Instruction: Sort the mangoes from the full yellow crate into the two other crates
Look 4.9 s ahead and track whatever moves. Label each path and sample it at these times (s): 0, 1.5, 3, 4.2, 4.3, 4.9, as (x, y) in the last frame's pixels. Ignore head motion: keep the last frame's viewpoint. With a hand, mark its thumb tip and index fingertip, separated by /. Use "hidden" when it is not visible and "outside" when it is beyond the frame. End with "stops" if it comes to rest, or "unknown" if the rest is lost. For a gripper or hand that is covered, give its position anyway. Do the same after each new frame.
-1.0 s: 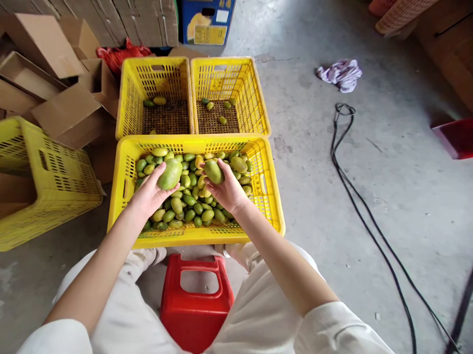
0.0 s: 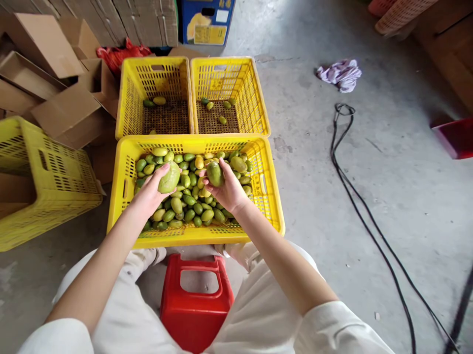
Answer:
left hand: (169, 161)/(173, 166) (165, 167)/(167, 169) (160, 164)/(171, 166) (160, 167)/(175, 170) (160, 167)/(174, 171) (166, 172)/(174, 170)
right hand: (212, 150)/(207, 168) (213, 153)/(207, 162) (220, 155)/(209, 161) (214, 162)/(205, 171) stops

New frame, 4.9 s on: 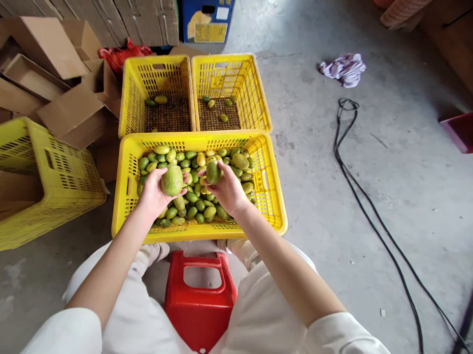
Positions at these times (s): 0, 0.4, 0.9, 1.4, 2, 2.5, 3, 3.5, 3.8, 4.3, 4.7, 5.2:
large green mango: (172, 180) (167, 177) (166, 181) (176, 175) (181, 171) (179, 176) (172, 175) (162, 147) (165, 107) (162, 100) stops
small green mango: (213, 172) (214, 171) (223, 178) (226, 177) (219, 173) (220, 178) (225, 121) (225, 108) stops
left hand: (169, 167)/(177, 166) (161, 160)/(173, 165) (167, 169)/(163, 171) (173, 162)/(173, 161) (174, 167)/(180, 165) (174, 171)/(176, 169) (165, 166)/(166, 171) (162, 136)/(156, 139) (155, 108)/(156, 107) (161, 182)/(153, 180) (172, 188)/(166, 184) (176, 166)/(168, 168)
right hand: (213, 158)/(212, 167) (221, 163)/(212, 160) (223, 163)/(223, 170) (232, 162)/(229, 171) (219, 174)/(223, 163) (220, 170)/(220, 167) (228, 127)/(230, 122) (238, 169)/(240, 165) (233, 165)/(232, 162) (205, 179)/(202, 173) (202, 186)/(203, 177) (176, 168)/(173, 170)

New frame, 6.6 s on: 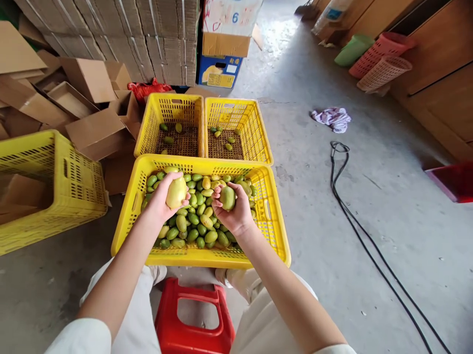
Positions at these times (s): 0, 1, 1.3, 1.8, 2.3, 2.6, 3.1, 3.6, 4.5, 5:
left hand: (179, 173)/(182, 178) (178, 177)/(184, 179) (182, 173)/(182, 178) (181, 175)/(186, 179) (185, 175)/(185, 179) (186, 175)/(190, 180) (180, 178)/(191, 178) (177, 178)/(185, 180) (189, 179)/(188, 180) (184, 177)/(190, 181)
right hand: (224, 184)/(225, 184) (225, 188)/(226, 188) (234, 185)/(233, 190) (227, 189)/(227, 185) (230, 185)/(226, 184) (231, 184)/(230, 186) (231, 187)/(226, 186) (230, 183)/(226, 185) (225, 183)/(222, 185) (224, 181)/(224, 187)

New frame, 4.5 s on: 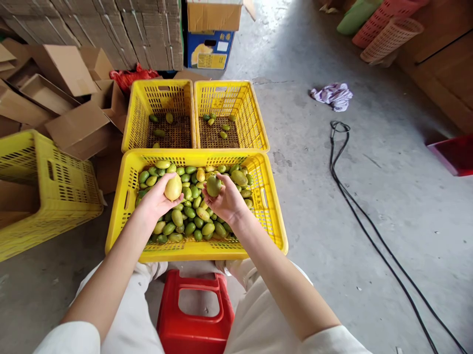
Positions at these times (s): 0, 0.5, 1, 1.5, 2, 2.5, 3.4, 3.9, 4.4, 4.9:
left hand: (177, 174)/(176, 175) (172, 172)/(178, 176) (180, 171)/(181, 172) (175, 173)/(187, 173) (182, 170)/(181, 175) (170, 167)/(182, 174) (182, 164)/(176, 171) (180, 173)/(180, 170) (184, 171)/(183, 171) (181, 164)/(188, 173)
right hand: (216, 175)/(213, 178) (215, 173)/(214, 180) (214, 177)/(207, 178) (212, 174)/(212, 177) (205, 176)/(208, 176) (216, 171)/(207, 177) (208, 168)/(210, 170) (212, 174)/(207, 169) (208, 171)/(206, 175) (211, 169)/(203, 172)

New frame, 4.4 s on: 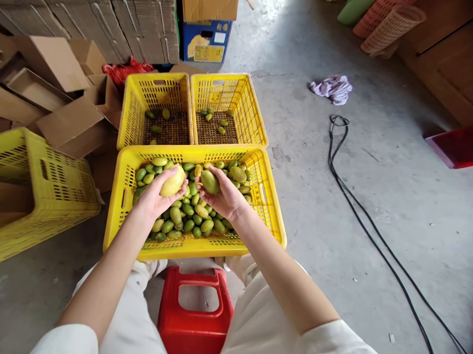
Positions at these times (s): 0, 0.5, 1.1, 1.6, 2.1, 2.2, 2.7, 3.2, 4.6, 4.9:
left hand: (180, 168)/(180, 169) (177, 161)/(184, 170) (184, 165)/(178, 170) (176, 159)/(179, 168) (167, 156)/(175, 168) (174, 156)/(175, 168) (178, 160)/(187, 166) (191, 172)/(186, 165) (180, 152)/(181, 169) (182, 164)/(180, 168)
right hand: (206, 167)/(203, 172) (209, 166)/(200, 169) (200, 166)/(202, 174) (207, 162)/(205, 171) (215, 152)/(209, 169) (209, 156)/(210, 169) (206, 160)/(202, 165) (208, 160)/(207, 164) (210, 152)/(206, 164) (209, 152)/(209, 167)

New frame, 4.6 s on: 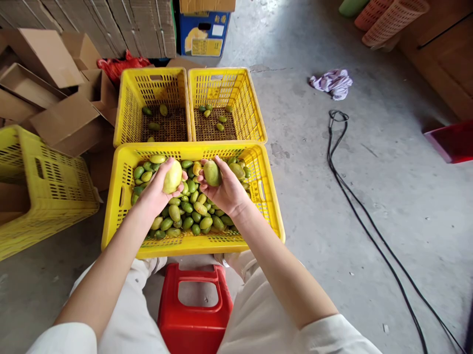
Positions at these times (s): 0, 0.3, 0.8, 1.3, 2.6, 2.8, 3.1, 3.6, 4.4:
large pale yellow mango: (172, 176) (172, 176) (163, 175) (165, 176) (175, 171) (175, 171) (173, 170) (177, 169) (169, 166)
small green mango: (211, 173) (211, 171) (212, 172) (215, 172) (216, 169) (212, 167) (215, 167) (222, 166) (220, 170)
left hand: (177, 148)/(178, 167) (179, 161)/(177, 165) (158, 141)/(174, 163) (162, 146)/(173, 162) (173, 156)/(182, 157) (181, 164)/(183, 160) (177, 159)/(180, 160) (176, 157)/(177, 157) (172, 152)/(175, 161)
right hand: (208, 149)/(204, 161) (206, 149)/(207, 164) (210, 148)/(208, 164) (208, 147)/(211, 165) (211, 149)/(212, 160) (213, 156)/(211, 155) (218, 153)/(214, 154) (224, 148)/(218, 159) (225, 147)/(217, 157)

